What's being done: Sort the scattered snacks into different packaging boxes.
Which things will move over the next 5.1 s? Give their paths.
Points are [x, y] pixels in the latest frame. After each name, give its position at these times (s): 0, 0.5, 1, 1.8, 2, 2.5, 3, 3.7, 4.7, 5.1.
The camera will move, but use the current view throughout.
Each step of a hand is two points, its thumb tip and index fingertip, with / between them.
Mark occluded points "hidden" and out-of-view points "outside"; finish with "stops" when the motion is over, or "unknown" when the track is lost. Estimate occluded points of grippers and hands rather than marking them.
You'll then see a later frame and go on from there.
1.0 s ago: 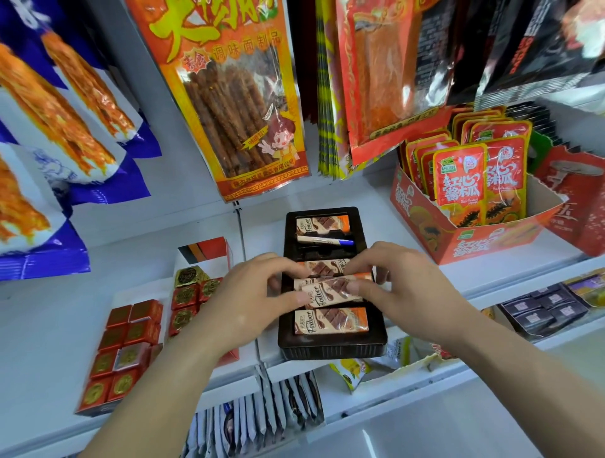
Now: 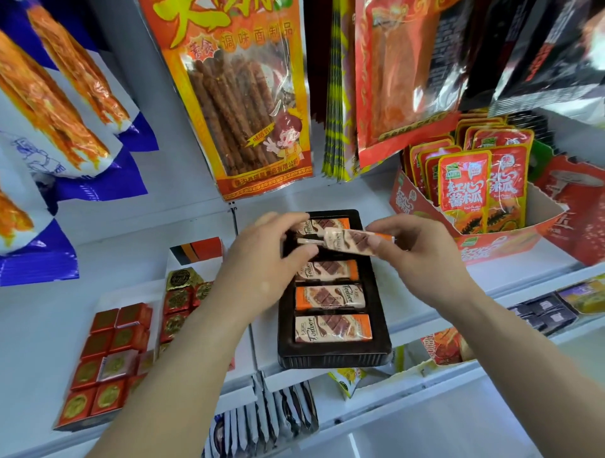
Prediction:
cream and orange chocolate bar: [357, 242] [374, 234] [367, 243] [353, 261] [350, 273] [348, 275] [353, 275] [372, 260] [372, 246] [328, 244]
white and blue chocolate bar: [313, 242] [330, 251] [325, 250] [326, 248] [321, 258] [320, 260] [323, 261] [321, 258] [319, 258] [303, 261]
black plastic chocolate tray: [330, 286] [330, 286] [330, 286] [339, 286] [337, 298] [335, 297] [338, 296] [339, 294] [339, 291] [332, 289]
left hand: [313, 246]/[311, 213] [311, 242]/[320, 240] [312, 237]/[319, 241] [320, 254]/[314, 239] [323, 267]/[311, 245] [324, 272]/[314, 246] [329, 276]/[319, 253] [317, 256]/[321, 254] [306, 251]/[314, 244] [295, 263]/[295, 242]
right hand: [369, 235]/[367, 234] [387, 225]/[386, 222] [383, 233]/[379, 233] [359, 254]/[363, 246] [358, 270]/[346, 257] [360, 275]/[347, 261] [361, 275]/[352, 263] [374, 260]/[376, 265] [383, 234]/[384, 230] [348, 229]/[358, 221]

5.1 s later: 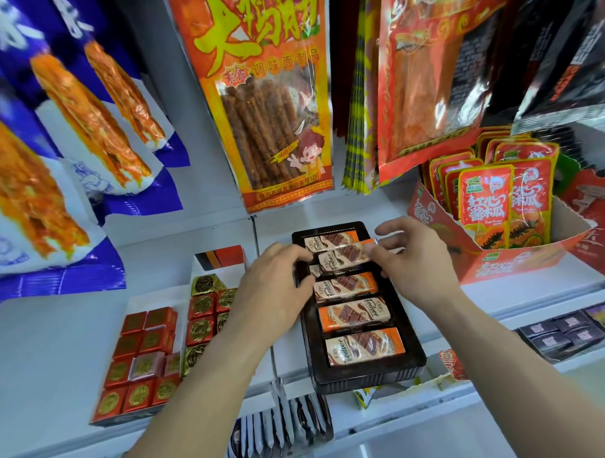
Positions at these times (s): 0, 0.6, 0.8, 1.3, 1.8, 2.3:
cream and orange chocolate bar: [347, 256] [342, 264] [337, 264] [328, 268] stops
left hand: [313, 274]/[314, 253] [326, 269]/[332, 247] [327, 268]/[333, 250] [338, 350]/[327, 296] [212, 360]/[183, 309] [204, 369]/[180, 323]
right hand: [367, 241]/[376, 233] [358, 257]/[350, 258] [347, 266]/[340, 243] [377, 352]/[381, 284] [336, 329]/[327, 289] [292, 341]/[288, 302]

